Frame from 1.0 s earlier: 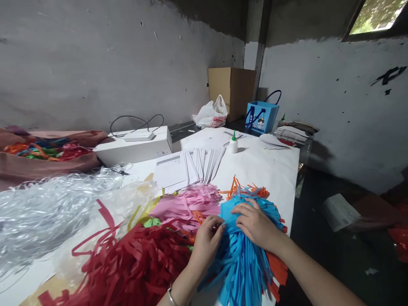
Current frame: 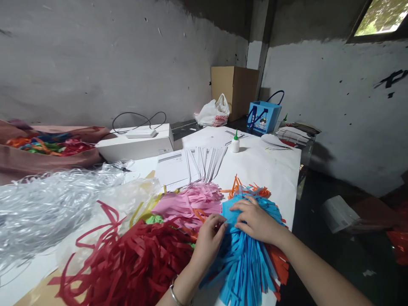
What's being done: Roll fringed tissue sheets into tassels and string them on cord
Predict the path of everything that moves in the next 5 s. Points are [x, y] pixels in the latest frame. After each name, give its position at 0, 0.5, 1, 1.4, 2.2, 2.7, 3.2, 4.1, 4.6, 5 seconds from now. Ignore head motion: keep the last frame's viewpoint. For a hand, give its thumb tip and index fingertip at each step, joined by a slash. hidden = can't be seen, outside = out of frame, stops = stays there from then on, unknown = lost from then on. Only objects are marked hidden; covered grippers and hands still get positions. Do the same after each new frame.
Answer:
blue fringed tissue sheet: hidden hidden hidden hidden hidden hidden hidden [245, 225] [236, 220] [235, 220]
left hand: [226, 222]/[228, 226] [226, 222]/[228, 225] [226, 222]/[228, 226] [226, 222]/[228, 226] [231, 233]/[237, 227] [231, 226]/[235, 231] [235, 222]/[232, 230] [229, 222]/[232, 226] [224, 225]/[223, 234] [219, 225]/[222, 222]
right hand: [234, 225]/[238, 231] [235, 225]/[239, 231] [236, 225]/[240, 232] [235, 221]/[239, 228] [237, 222]/[239, 228] [240, 222]/[242, 227] [239, 222]/[241, 223] [231, 220]/[223, 214] [231, 213]/[228, 217] [232, 209]/[231, 210]

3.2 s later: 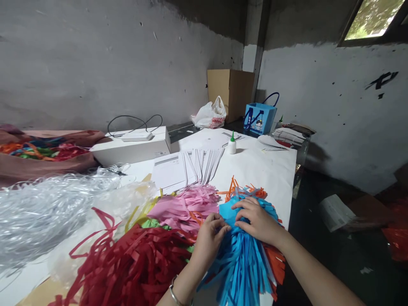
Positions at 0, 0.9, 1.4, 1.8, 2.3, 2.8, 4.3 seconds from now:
blue fringed tissue sheet: hidden [241, 226] [232, 222] [231, 221] [236, 224] [233, 201] hidden
left hand: [231, 224]/[229, 232] [225, 224]/[228, 228] [220, 227]/[220, 236] [215, 227]/[219, 224] [222, 224]/[222, 216] [227, 233]/[231, 238] unknown
right hand: [235, 224]/[237, 225] [228, 222]/[219, 216] [227, 215]/[225, 218] [228, 211]/[227, 212] [228, 213]/[228, 213] [228, 186]/[230, 181] unknown

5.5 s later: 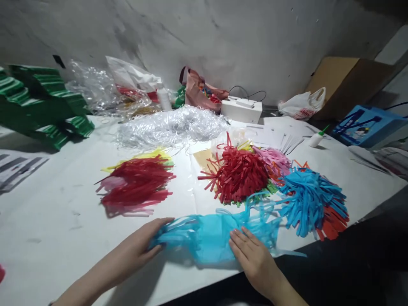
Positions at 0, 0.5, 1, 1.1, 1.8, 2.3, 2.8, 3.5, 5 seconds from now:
blue fringed tissue sheet: [215, 236] [215, 239] [221, 236] [221, 235] [221, 234] [224, 230] [218, 232] [224, 227] [219, 228]
left hand: [161, 240]/[175, 223] [212, 257]/[220, 249] [206, 255]/[219, 248] [206, 254]/[219, 248] [208, 242]/[213, 248] [218, 251]/[223, 251] [211, 277]/[220, 270] [206, 233]/[219, 226] [207, 222]/[204, 229]
right hand: [242, 252]/[229, 244] [228, 273]/[228, 248] [244, 252]/[243, 237] [236, 258]/[232, 249] [236, 236]/[232, 241] [236, 230]/[233, 237] [235, 228]/[234, 235] [234, 217]/[234, 228] [229, 234]/[223, 235]

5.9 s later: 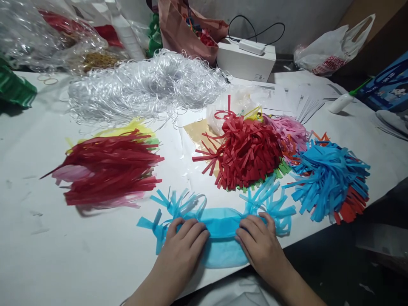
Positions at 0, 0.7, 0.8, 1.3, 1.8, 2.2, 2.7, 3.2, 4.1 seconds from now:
blue fringed tissue sheet: [222, 228] [220, 221] [218, 222] [220, 226] [226, 224] [224, 224] [220, 224] [227, 222] [220, 220]
left hand: [203, 237]/[211, 236] [204, 214]/[200, 226] [204, 214]/[201, 225] [213, 232]/[217, 234] [207, 223]/[207, 230] [206, 224]/[214, 229] [213, 226]/[217, 230] [209, 221]/[210, 225] [214, 223]/[213, 233]
right hand: [240, 233]/[236, 235] [237, 221]/[231, 222] [231, 226]/[224, 226] [231, 231]/[225, 230] [244, 219]/[245, 226] [238, 225]/[233, 226] [224, 226]/[225, 232] [246, 214]/[244, 222] [229, 221]/[223, 219]

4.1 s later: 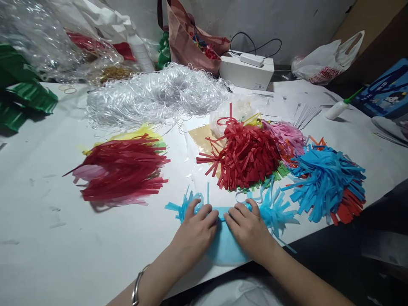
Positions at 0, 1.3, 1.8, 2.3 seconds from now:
blue fringed tissue sheet: [222, 218] [224, 221] [311, 186] [361, 220]
blue fringed tissue sheet: [224, 243] [224, 243] [234, 226] [237, 217]
left hand: [216, 221]/[215, 230] [225, 243]/[230, 239] [221, 237]/[227, 212] [220, 231]/[227, 221]
right hand: [230, 219]/[225, 217] [234, 220]/[226, 217] [316, 171]/[312, 169] outside/[376, 236]

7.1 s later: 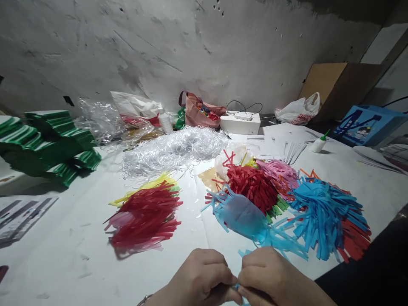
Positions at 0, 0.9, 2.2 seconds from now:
blue fringed tissue sheet: [237, 286] [239, 275] [236, 282]
left hand: outside/[234, 292] [233, 278]/[237, 286] [230, 283]/[234, 293]
right hand: [241, 283]/[251, 305] [246, 271]/[245, 282] [241, 281]/[241, 290]

